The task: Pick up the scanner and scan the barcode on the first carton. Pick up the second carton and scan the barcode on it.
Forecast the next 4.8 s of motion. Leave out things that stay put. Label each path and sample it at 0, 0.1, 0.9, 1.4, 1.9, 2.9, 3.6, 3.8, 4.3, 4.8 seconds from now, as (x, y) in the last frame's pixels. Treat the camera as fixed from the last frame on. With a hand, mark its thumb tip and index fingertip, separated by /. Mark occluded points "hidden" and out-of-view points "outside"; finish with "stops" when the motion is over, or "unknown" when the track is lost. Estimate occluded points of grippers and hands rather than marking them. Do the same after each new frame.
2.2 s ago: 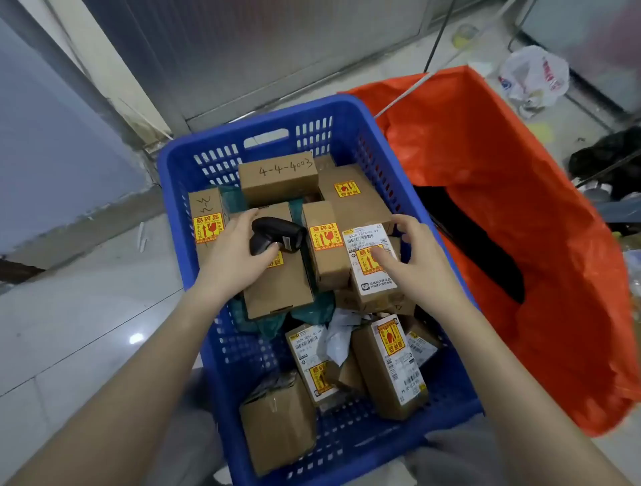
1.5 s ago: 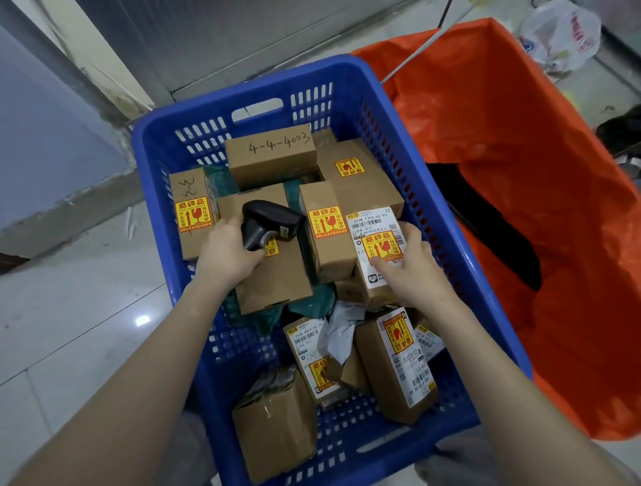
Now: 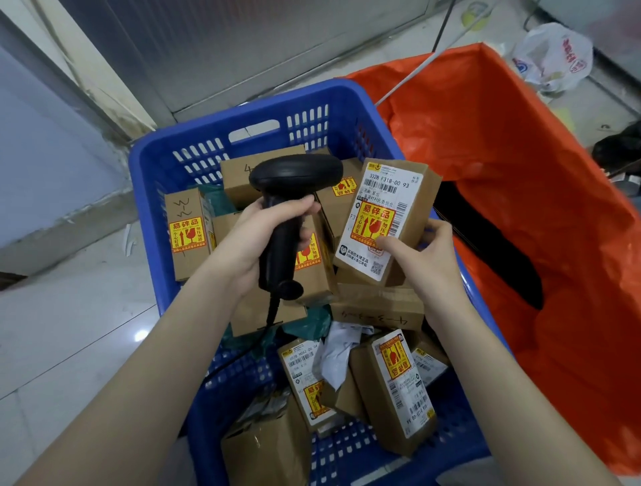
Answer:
black handheld barcode scanner: (286, 208) (293, 212) (296, 215) (293, 216) (292, 217) (279, 225) (262, 237) (260, 239) (271, 246) (279, 237)
small carton with white label and fragile sticker: (387, 220) (387, 221) (384, 225) (383, 225) (383, 225) (366, 259) (362, 283) (360, 279) (349, 297) (349, 297)
left hand: (314, 201)/(315, 196) (320, 203)/(320, 202) (332, 213)/(325, 207) (330, 213)/(324, 212) (327, 214)/(321, 216) (310, 222)/(303, 219) (293, 232)/(279, 228) (289, 237)/(279, 235) (302, 242)/(296, 243) (311, 232)/(305, 227)
right hand: (379, 236)/(413, 219) (374, 238)/(411, 219) (371, 234)/(411, 218) (372, 235)/(412, 219) (373, 235)/(412, 219) (362, 264)/(394, 226) (377, 270)/(382, 263) (368, 276)/(382, 252) (306, 267)/(321, 228) (299, 268)/(330, 212)

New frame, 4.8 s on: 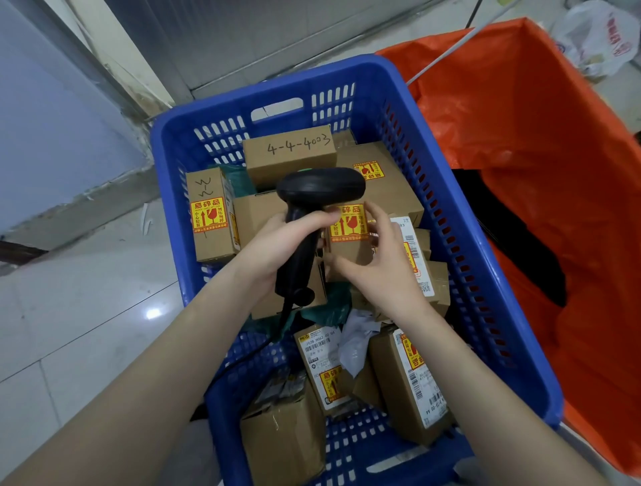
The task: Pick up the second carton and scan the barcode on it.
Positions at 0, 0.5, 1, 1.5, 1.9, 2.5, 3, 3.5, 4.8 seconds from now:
black handheld barcode scanner: (306, 220) (295, 199) (293, 198) (293, 192) (301, 198) (302, 199) (303, 204) (300, 205) (265, 206)
narrow carton with two fragile stickers: (350, 233) (361, 204) (355, 205) (401, 194) (402, 196) (400, 199) (399, 199) (399, 198) (337, 236)
left hand: (341, 216)/(332, 211) (330, 199)/(324, 188) (327, 195)/(326, 189) (325, 189)/(325, 183) (334, 188)/(336, 198) (340, 196)/(335, 203) (341, 199)/(333, 210) (336, 197)/(331, 207) (293, 203)/(293, 194)
right hand: (326, 253)/(359, 197) (352, 233)/(391, 188) (345, 233)/(369, 203) (388, 203)/(413, 188) (389, 204)/(415, 189) (389, 205)/(414, 189) (388, 206)/(413, 190) (390, 205)/(412, 190) (322, 233)/(362, 212)

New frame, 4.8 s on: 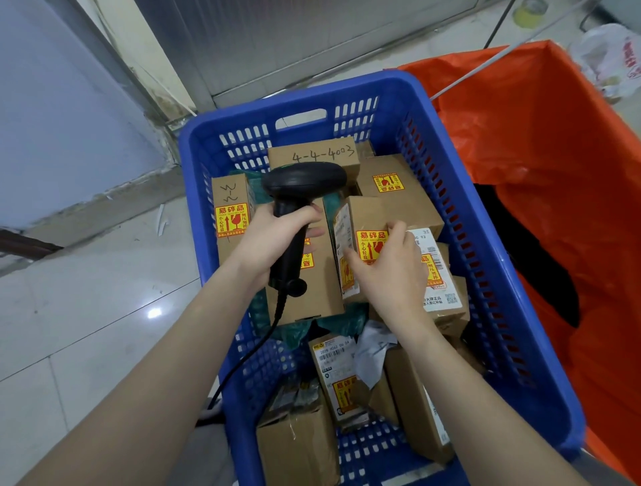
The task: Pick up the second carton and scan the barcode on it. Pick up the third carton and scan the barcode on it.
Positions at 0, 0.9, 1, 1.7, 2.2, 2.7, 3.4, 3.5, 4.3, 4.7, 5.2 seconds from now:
black handheld barcode scanner: (293, 214) (321, 250) (327, 266) (371, 358) (370, 356) (388, 347) (373, 289) (375, 288) (355, 274) (368, 279) (359, 273)
narrow carton with two fragile stickers: (363, 246) (392, 285) stops
long carton with white label and fragile sticker: (421, 406) (421, 406) (421, 406) (432, 396) (424, 390) (470, 395) (470, 295) (473, 299) (451, 333) (449, 377) (467, 293)
left hand: (322, 213)/(321, 204) (355, 247)/(357, 239) (365, 265)/(363, 253) (403, 366)/(401, 358) (402, 365)/(398, 355) (426, 364)/(421, 353) (427, 305)/(415, 284) (433, 306)/(413, 272) (415, 283)/(391, 253) (412, 283)/(393, 264) (416, 290)/(394, 275)
right hand: (346, 243)/(385, 224) (388, 256)/(425, 230) (407, 271)/(447, 243) (420, 380)/(459, 342) (405, 390)/(444, 341) (443, 387)/(482, 331) (473, 269)/(526, 259) (472, 265)/(510, 265) (470, 287)/(480, 225) (472, 380)/(432, 331) (461, 296)/(495, 274)

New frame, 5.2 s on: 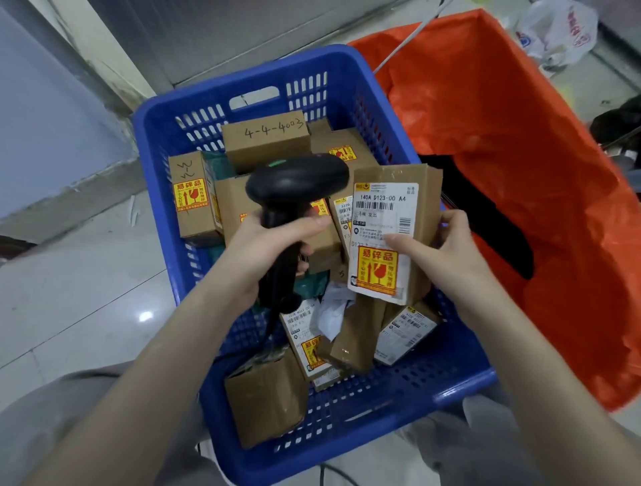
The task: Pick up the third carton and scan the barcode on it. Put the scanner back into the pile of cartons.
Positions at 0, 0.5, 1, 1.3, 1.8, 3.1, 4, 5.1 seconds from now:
black handheld barcode scanner: (285, 215) (297, 231) (300, 238) (300, 237) (301, 238) (298, 225) (300, 262) (301, 252)
long carton with white label and fragile sticker: (394, 234) (396, 233) (399, 233) (399, 233) (401, 232) (405, 227) (374, 325) (366, 332)
left hand: (332, 224)/(321, 218) (342, 229)/(332, 229) (349, 239)/(332, 247) (348, 240)/(334, 246) (345, 242)/(330, 249) (339, 226)/(333, 212) (330, 259)/(322, 251) (331, 249)/(314, 227)
right hand: (384, 234)/(418, 216) (383, 228)/(419, 215) (386, 229)/(421, 213) (386, 228)/(422, 212) (390, 226)/(427, 209) (400, 229)/(442, 203) (375, 324)/(368, 287) (372, 284)/(367, 289)

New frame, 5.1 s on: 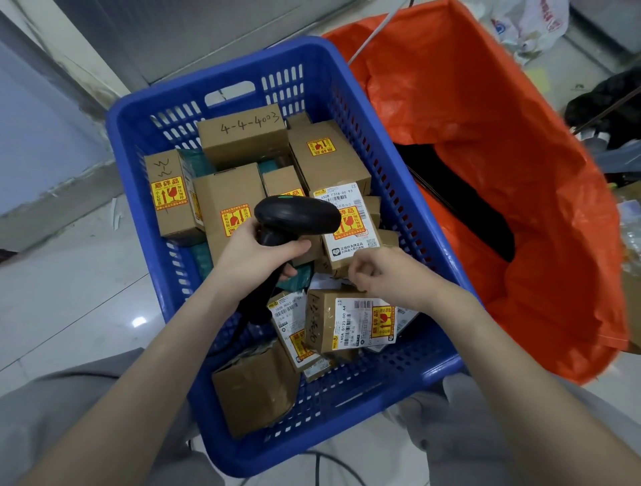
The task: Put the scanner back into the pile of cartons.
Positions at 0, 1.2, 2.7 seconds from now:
black handheld barcode scanner: (278, 243) (275, 193) (215, 205)
left hand: (307, 239)/(290, 219) (254, 232)/(234, 201) (224, 231)/(204, 228)
right hand: (352, 272)/(347, 277) (296, 171)/(313, 175) (240, 177)/(228, 163)

